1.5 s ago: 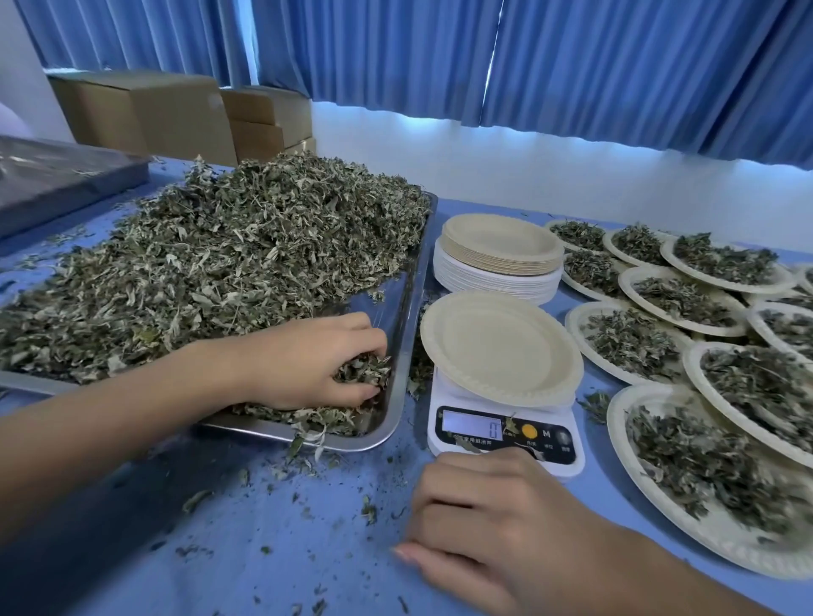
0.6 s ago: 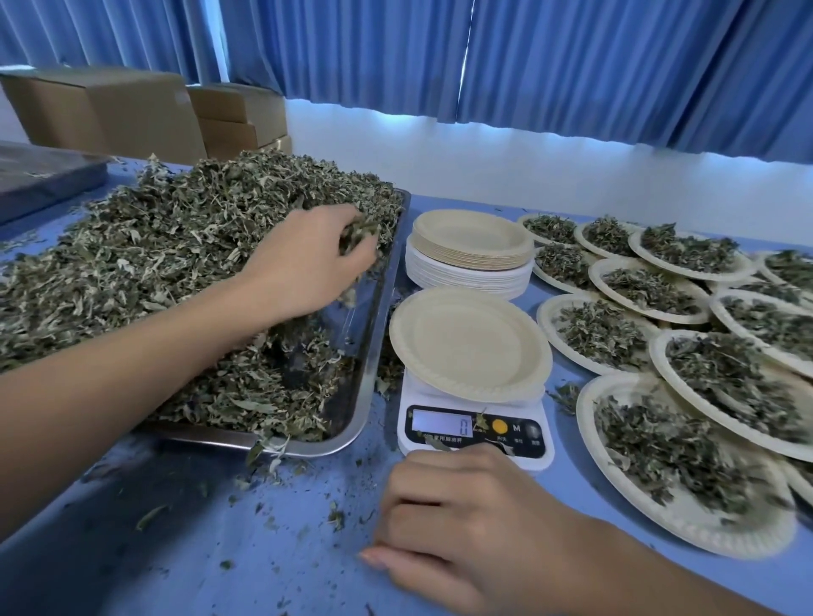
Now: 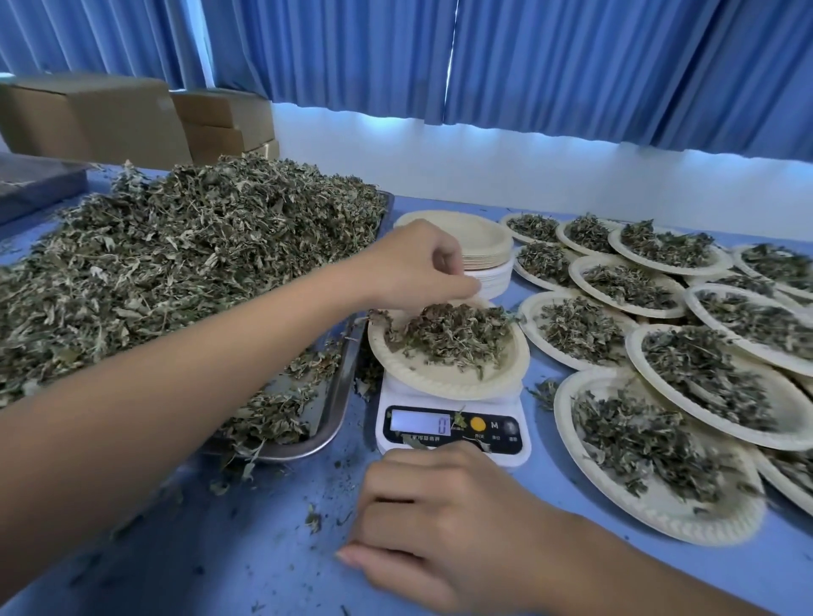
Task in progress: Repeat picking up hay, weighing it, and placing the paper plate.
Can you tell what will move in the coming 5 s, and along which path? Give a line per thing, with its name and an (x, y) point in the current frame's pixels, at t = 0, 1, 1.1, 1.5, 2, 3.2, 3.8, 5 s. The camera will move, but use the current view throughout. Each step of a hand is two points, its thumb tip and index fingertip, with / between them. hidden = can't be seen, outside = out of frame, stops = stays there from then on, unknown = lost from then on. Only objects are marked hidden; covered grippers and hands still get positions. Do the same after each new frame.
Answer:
pinch of dried hay: hidden hidden hidden (309, 409) (330, 303) hidden hidden hidden
left hand: (479, 284)/(459, 291) (321, 374)/(333, 338) (316, 394)/(328, 353) (294, 426)/(311, 394) (330, 316)/(336, 309) (360, 272)/(354, 233) (321, 253)/(308, 216) (360, 279)/(348, 246)

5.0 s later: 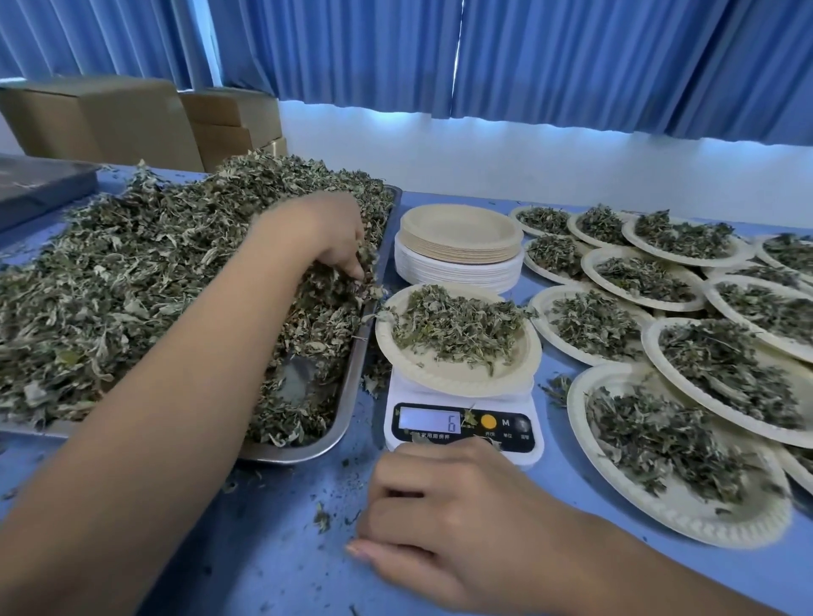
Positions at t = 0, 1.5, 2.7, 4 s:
beige paper plate: (457, 338) (457, 338) (457, 338) (676, 271)
handful of dried hay: (459, 328) (459, 328) (459, 328) (666, 257)
left hand: (367, 274)/(355, 241) (382, 289)/(406, 269) (362, 290)/(370, 278) (597, 230)/(583, 221)
right hand: (352, 523)/(378, 535) (354, 513)/(376, 526) (412, 415)/(425, 447) (733, 282)/(736, 274)

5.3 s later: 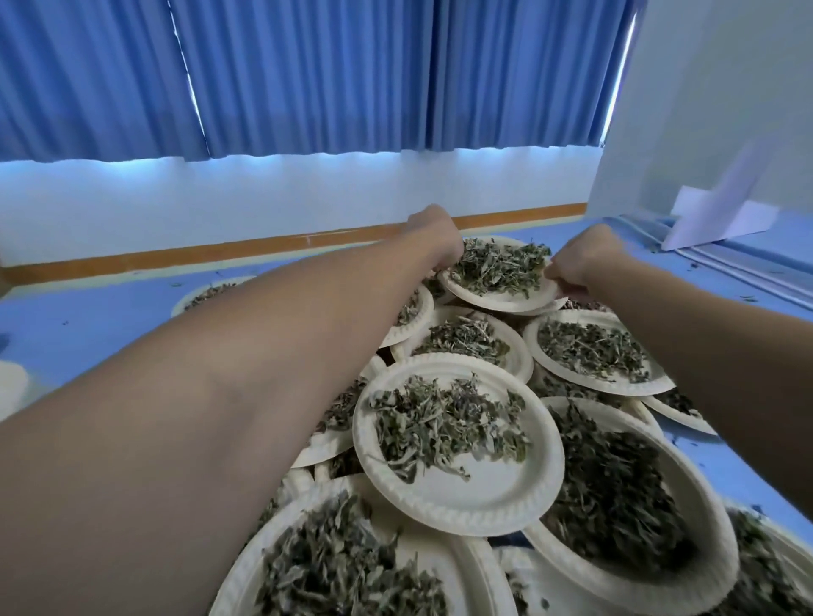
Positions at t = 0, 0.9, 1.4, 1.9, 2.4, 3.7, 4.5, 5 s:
beige paper plate: (500, 276) (468, 280) stops
handful of dried hay: (498, 267) (464, 272) stops
left hand: (442, 256)/(438, 248) (306, 253)/(312, 251) outside outside outside unknown
right hand: (558, 269)/(563, 276) (517, 243)/(514, 248) outside outside outside unknown

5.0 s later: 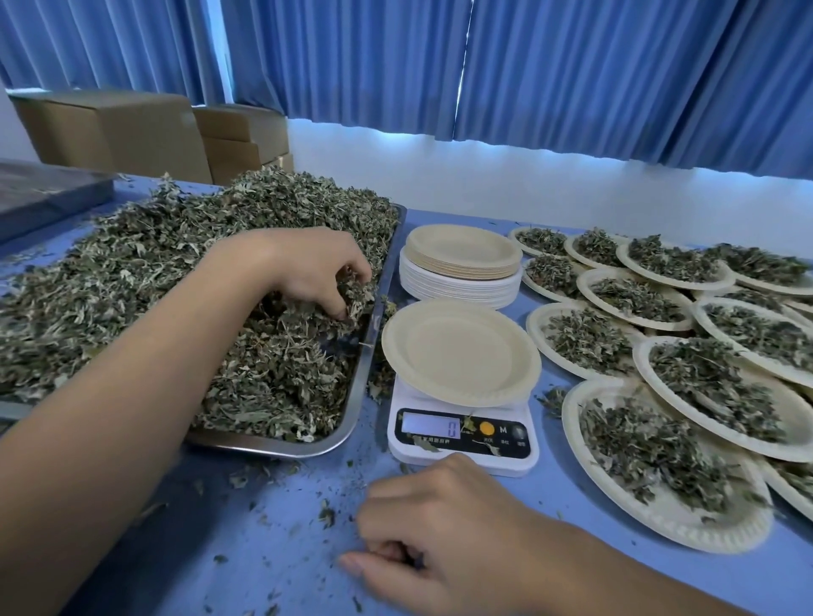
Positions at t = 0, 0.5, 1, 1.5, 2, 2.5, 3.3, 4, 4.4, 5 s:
handful of dried hay: (356, 293) (373, 254) (460, 324) (456, 336) stops
small clump of dried hay: hidden hidden hidden hidden (356, 320) (446, 298) hidden hidden hidden hidden
left hand: (347, 315)/(369, 282) (365, 273)/(376, 243) (454, 330)/(460, 303) (330, 362)/(347, 326) (343, 324)/(358, 304) (423, 307)/(450, 271) (348, 340)/(349, 327) (325, 351)/(326, 334) (352, 299)/(358, 292) (368, 265)/(371, 236)

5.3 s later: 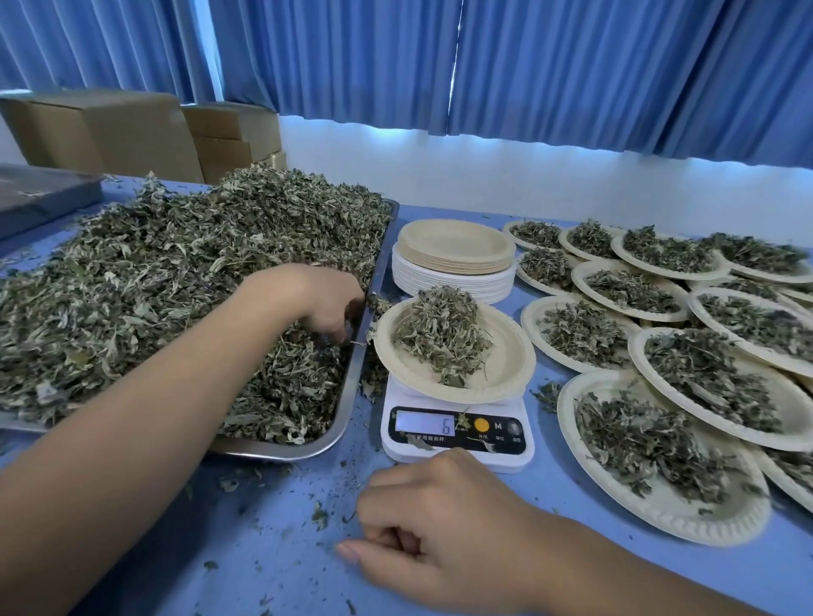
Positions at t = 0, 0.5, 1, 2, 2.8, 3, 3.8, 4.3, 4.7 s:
beige paper plate: (455, 349) (455, 349) (455, 349) (455, 349) (577, 297) (723, 276) outside outside (747, 275)
handful of dried hay: (443, 334) (443, 334) (443, 334) (443, 334) (571, 285) (719, 258) outside outside (743, 273)
left hand: (338, 335)/(338, 330) (353, 323)/(360, 258) (340, 271)/(322, 235) (444, 302)/(427, 282) (551, 365)/(562, 225) (697, 336)/(702, 202) outside (716, 258)/(710, 256) (540, 237)/(539, 239)
right hand: (345, 534)/(402, 537) (345, 529)/(402, 537) (345, 525)/(402, 537) (458, 362)/(482, 403) (613, 298)/(612, 305) (745, 286)/(748, 293) outside outside (570, 226)/(557, 235)

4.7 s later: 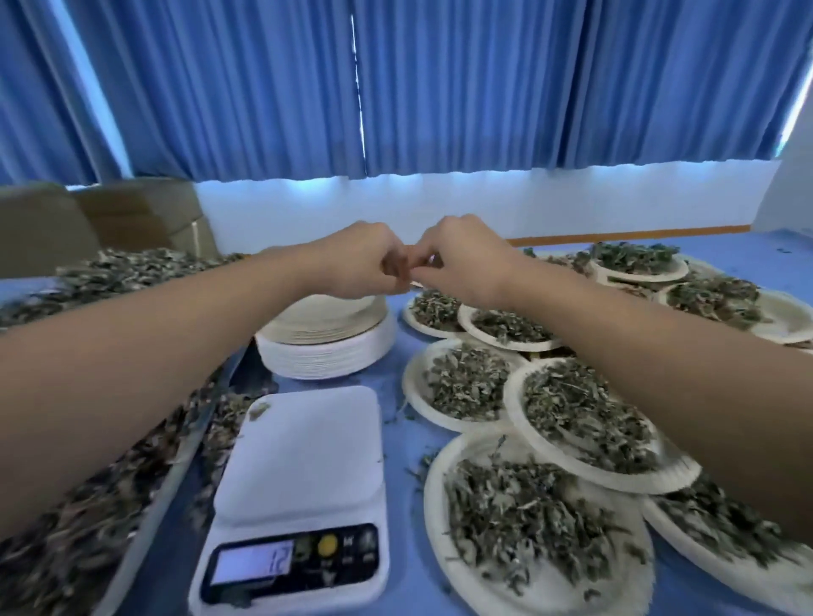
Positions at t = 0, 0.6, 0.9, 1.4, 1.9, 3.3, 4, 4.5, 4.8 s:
beige paper plate: (323, 314) (323, 314) (323, 314) (323, 314) (323, 314) (323, 314) (323, 314) (329, 302) (325, 290)
left hand: (400, 286)/(402, 288) (311, 326)/(317, 326) (312, 328)/(319, 326) (308, 329)/(315, 323) (303, 333)/(314, 329) (306, 326)/(319, 324) (308, 328)/(319, 326) (305, 320)/(317, 321) (290, 289)/(302, 288)
right hand: (422, 273)/(414, 283) (331, 323)/(328, 328) (331, 325)/(327, 329) (330, 320)/(327, 326) (324, 330)/(321, 335) (317, 322)/(319, 329) (320, 323)/(318, 329) (311, 316)/(337, 313) (308, 281)/(323, 279)

